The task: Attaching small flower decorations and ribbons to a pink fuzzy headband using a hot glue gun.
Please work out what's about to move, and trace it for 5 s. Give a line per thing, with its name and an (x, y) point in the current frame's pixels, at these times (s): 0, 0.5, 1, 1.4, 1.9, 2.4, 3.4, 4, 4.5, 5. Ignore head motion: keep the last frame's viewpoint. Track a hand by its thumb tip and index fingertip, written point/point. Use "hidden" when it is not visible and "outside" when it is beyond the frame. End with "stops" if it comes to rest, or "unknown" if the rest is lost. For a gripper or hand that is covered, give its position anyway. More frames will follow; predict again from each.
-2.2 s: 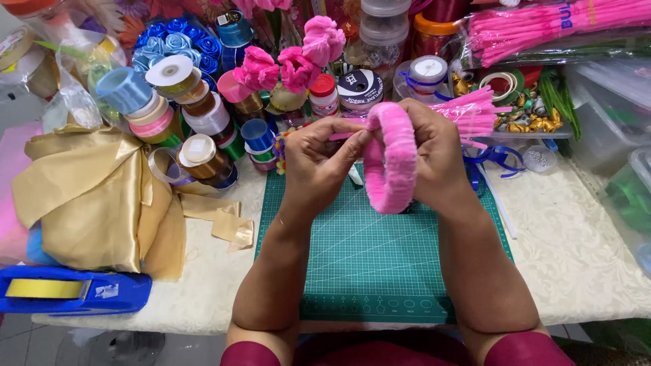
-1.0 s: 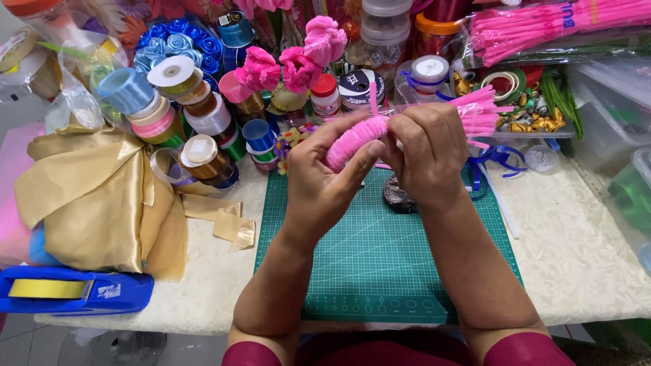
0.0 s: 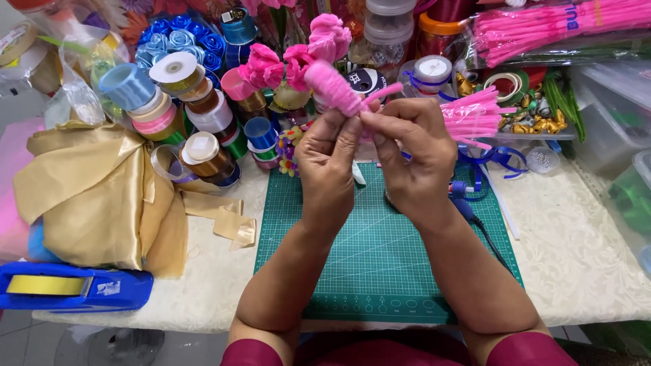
pink fuzzy headband ring: (336, 91) (372, 97) (389, 129) (381, 140) (373, 148) (377, 149) (386, 152) (390, 156) stops
left hand: (361, 115)/(367, 100) (369, 121)/(379, 105) (391, 158)/(392, 128) (397, 164)/(385, 148) (384, 163)/(376, 144) (391, 159)/(368, 126) (387, 168)/(383, 146) (372, 143)/(379, 142) stops
right hand: (380, 123)/(366, 111) (390, 117)/(390, 113) (394, 147)/(392, 144) (394, 148)/(394, 145) (381, 144)/(383, 140) (384, 141)/(379, 136) (391, 150)/(378, 138) (382, 148)/(379, 123) (378, 143)/(386, 128) (379, 141)/(384, 131)

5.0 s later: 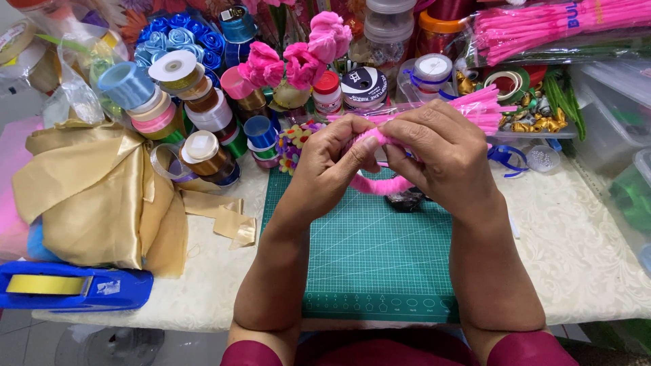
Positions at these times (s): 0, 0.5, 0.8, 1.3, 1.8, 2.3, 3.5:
pink fuzzy headband ring: (389, 160) (385, 147) (389, 105) (400, 83) (380, 82) (392, 105) (440, 147)
left hand: (376, 142)/(384, 138) (380, 153)/(382, 138) (380, 145)/(383, 136) (373, 133)/(366, 96) (382, 142)/(370, 129) (385, 148)/(367, 128) (404, 155)/(400, 152)
right hand: (380, 139)/(385, 129) (383, 148)/(394, 132) (380, 154)/(395, 139) (394, 125)/(404, 131) (397, 118)/(408, 116) (409, 116)/(414, 109) (416, 126)/(411, 133)

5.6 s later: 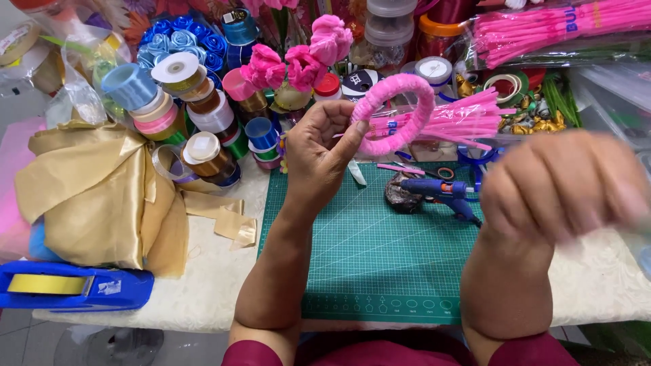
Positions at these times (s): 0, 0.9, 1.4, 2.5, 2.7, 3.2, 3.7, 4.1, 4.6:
pink fuzzy headband ring: (393, 115) (411, 141) (427, 150) (415, 92) (414, 94) (414, 96) (422, 106) (427, 107) (416, 111)
left hand: (364, 124)/(361, 112) (380, 132)/(385, 102) (390, 143)/(399, 132) (380, 126)/(381, 119) (380, 128)/(382, 118) (375, 126)/(381, 113) (371, 124)/(384, 107) (375, 126)/(389, 109) (364, 123)/(381, 104)
right hand: (593, 204)/(604, 224) (402, 124)/(413, 90) (418, 125)/(415, 101) (389, 111)/(391, 112) (390, 112)/(388, 111) (392, 107)/(394, 112) (396, 110)/(408, 97) (392, 112)/(401, 106) (386, 122)/(385, 114)

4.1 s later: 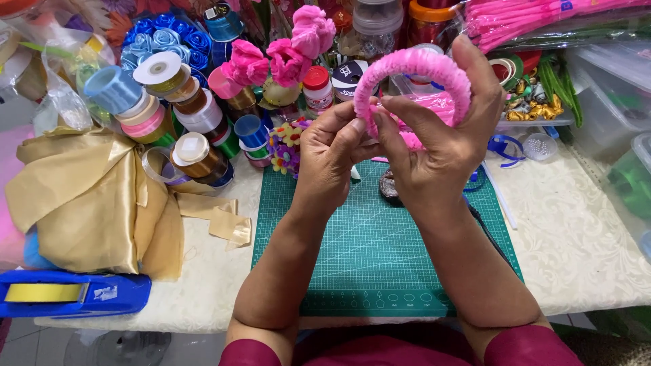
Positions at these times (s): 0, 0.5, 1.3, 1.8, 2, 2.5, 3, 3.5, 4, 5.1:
pink fuzzy headband ring: (412, 99) (401, 103) (408, 103) (385, 83) (389, 81) (389, 82) (390, 85) (388, 82) (384, 82) (400, 99)
left hand: (360, 120)/(375, 102) (349, 117)/(366, 96) (357, 123)/(373, 101) (341, 112)/(354, 98) (343, 114)/(353, 95) (348, 119)/(353, 97) (354, 121)/(357, 100) (340, 117)/(352, 104) (361, 122)/(357, 96) (366, 116)/(363, 96)
right hand: (375, 105)/(385, 99) (369, 116)/(368, 108) (375, 109)/(377, 104) (376, 119)/(381, 109) (357, 119)/(355, 110) (360, 117)/(357, 110) (360, 119)/(363, 111) (359, 120)/(361, 115) (363, 116)/(367, 109) (380, 108)/(375, 118)

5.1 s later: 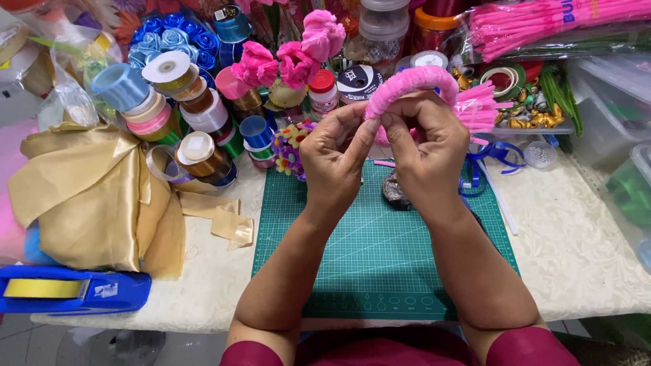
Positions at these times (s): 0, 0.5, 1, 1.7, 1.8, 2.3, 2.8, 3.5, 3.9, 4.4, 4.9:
pink fuzzy headband ring: (410, 104) (414, 106) (357, 77) (358, 122) (351, 141) (371, 184) (377, 187) (389, 202) (364, 196) (386, 217) (394, 227)
blue hot glue gun: (471, 197) (471, 197) (471, 197) (436, 185) (448, 186) (439, 216) (397, 219) (397, 217) (462, 229) (435, 237) (426, 237)
left hand: (376, 119)/(373, 100) (373, 117)/(375, 103) (311, 102)/(320, 87) (315, 150)/(321, 137) (312, 168)/(315, 159) (343, 207)/(344, 200) (359, 209)/(356, 204) (357, 213)/(357, 206) (338, 204)/(345, 197) (352, 215)/(359, 216) (357, 221)/(364, 223)
right hand: (390, 112)/(385, 122) (394, 113)/(388, 115) (596, 80)/(582, 76) (435, 200)/(435, 191) (446, 203)/(443, 187) (420, 239)/(403, 222) (383, 235)/(373, 221) (388, 236)/(378, 225) (454, 253)/(438, 236) (430, 254)/(420, 258) (420, 255)/(414, 250)

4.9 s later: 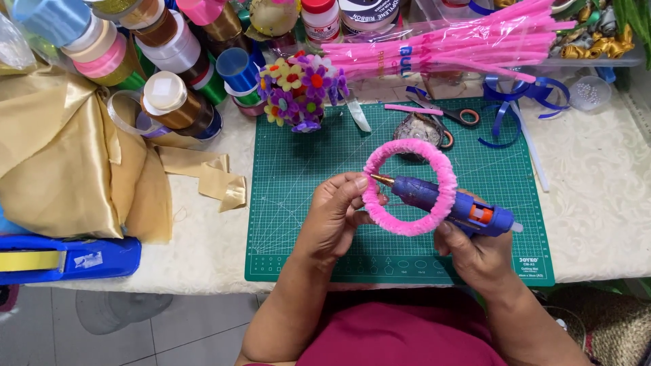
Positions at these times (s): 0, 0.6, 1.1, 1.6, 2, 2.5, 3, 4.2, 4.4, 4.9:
pink fuzzy headband ring: (409, 187) (409, 189) (407, 189) (408, 190) (409, 191) (411, 189) (410, 187) (378, 126) (399, 108) (393, 114)
blue hot glue gun: (451, 204) (450, 204) (454, 205) (455, 205) (456, 206) (457, 204) (458, 203) (465, 136) stops
left hand: (365, 180)/(372, 183) (368, 179)/(375, 180) (366, 179)/(374, 180) (366, 180)/(374, 179) (366, 179)/(375, 179) (369, 178)/(378, 177) (369, 176)/(377, 177) (352, 116)/(364, 118) (369, 97)/(383, 100) (363, 109)/(373, 104)
right hand: (438, 221)/(431, 214) (438, 221)/(434, 221) (439, 222)/(436, 209) (439, 222)/(434, 210) (440, 224)/(435, 216) (438, 220)/(433, 219) (439, 218)/(434, 218) (499, 135)/(525, 85) (455, 119)/(458, 110) (381, 111)/(377, 104)

